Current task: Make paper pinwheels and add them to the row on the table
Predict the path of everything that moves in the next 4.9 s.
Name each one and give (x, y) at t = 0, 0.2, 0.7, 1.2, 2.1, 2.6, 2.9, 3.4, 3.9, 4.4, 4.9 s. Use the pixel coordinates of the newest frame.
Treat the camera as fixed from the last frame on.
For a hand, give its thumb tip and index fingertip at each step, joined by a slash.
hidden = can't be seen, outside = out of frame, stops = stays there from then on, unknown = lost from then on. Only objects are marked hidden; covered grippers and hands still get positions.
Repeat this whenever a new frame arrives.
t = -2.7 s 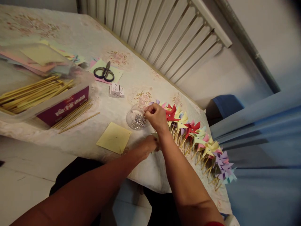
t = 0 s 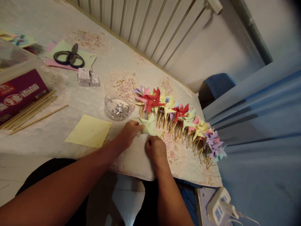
small silver pin: hidden hidden (154, 133) (148, 131) (148, 131) (148, 131) hidden hidden hidden hidden hidden
left hand: (147, 127)/(145, 128) (147, 127)/(144, 129) (147, 128)/(145, 130) (148, 129)/(145, 132) (148, 130)/(143, 133) stops
right hand: (150, 142)/(148, 142) (151, 142)/(148, 142) (159, 135)/(156, 138) (151, 132)/(149, 133) (151, 132)/(148, 134) (151, 133)/(149, 136) (152, 133)/(149, 137) (151, 132)/(149, 135) stops

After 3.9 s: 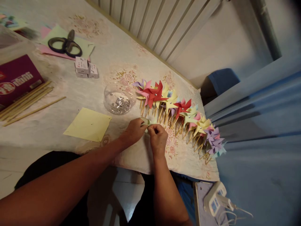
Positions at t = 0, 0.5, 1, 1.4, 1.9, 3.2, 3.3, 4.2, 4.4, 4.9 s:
light green paper pinwheel: (147, 123) (147, 124) (147, 123) (148, 123) (147, 123) (151, 124) (151, 124) (151, 125) (151, 125) (152, 127)
left hand: (146, 125)/(143, 129) (145, 126)/(143, 129) (145, 125)/(143, 129) (145, 125)/(143, 128) (145, 125)/(143, 128) (147, 124)/(145, 126) (147, 124)/(144, 126) (149, 127)/(149, 126) stops
right hand: (151, 127)/(149, 131) (150, 127)/(148, 130) (150, 127)/(148, 130) (150, 126)/(148, 130) (150, 126)/(148, 130) (147, 126)/(148, 124) (147, 126)/(147, 124) (149, 127)/(148, 124) stops

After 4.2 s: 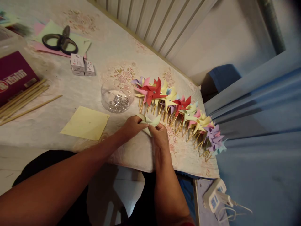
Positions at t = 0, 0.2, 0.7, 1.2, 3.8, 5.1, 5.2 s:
thin wooden stick: (31, 110) (31, 110) (31, 110) (31, 110) (107, 153) (169, 119) (169, 120)
right hand: (148, 125)/(147, 122) (148, 126)/(147, 123) (149, 127)/(148, 124) (157, 124)/(155, 126) (120, 149)/(111, 151) (167, 122)/(167, 118) (168, 122)/(167, 118)

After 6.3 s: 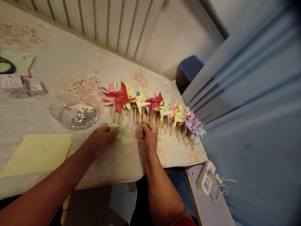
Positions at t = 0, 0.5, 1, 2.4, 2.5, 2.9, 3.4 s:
right hand: (144, 124)/(142, 123) (144, 124)/(143, 128) (144, 124)/(143, 127) (144, 126)/(144, 130) stops

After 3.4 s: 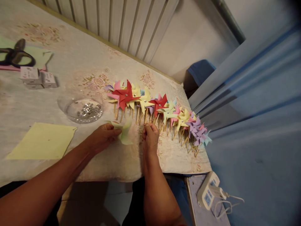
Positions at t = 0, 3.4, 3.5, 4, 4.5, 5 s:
light green paper pinwheel: (124, 132) (126, 131) (126, 131) (122, 129) (117, 130) (115, 128)
thin wooden stick: (145, 126) (143, 125) (143, 125) (134, 127) (123, 129) (121, 131)
left hand: (123, 131)/(123, 128) (126, 130)/(128, 128) (126, 130)/(127, 127) (122, 130)/(122, 129) (119, 126)/(117, 127) (118, 127)/(114, 127)
right hand: (146, 125)/(146, 130) (143, 126)/(141, 124) (142, 127)/(141, 123) (134, 130)/(134, 125) (121, 129)/(124, 129) (119, 129)/(120, 129)

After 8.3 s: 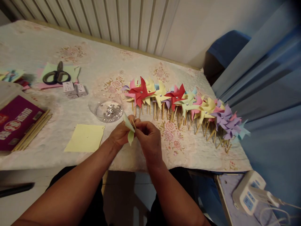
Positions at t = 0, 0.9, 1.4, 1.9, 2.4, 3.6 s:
light green paper pinwheel: (129, 129) (130, 128) (130, 128) (131, 127) (132, 128) (140, 124)
left hand: (137, 126)/(130, 125) (137, 126)/(131, 124) (137, 125)/(130, 125) (138, 126)/(131, 124) (139, 125)/(133, 124) (139, 124)/(137, 122)
right hand: (133, 127)/(134, 127) (134, 127)/(135, 127) (135, 127)/(135, 128) (137, 128)/(135, 127) (139, 128)/(135, 127) (140, 129)/(141, 130)

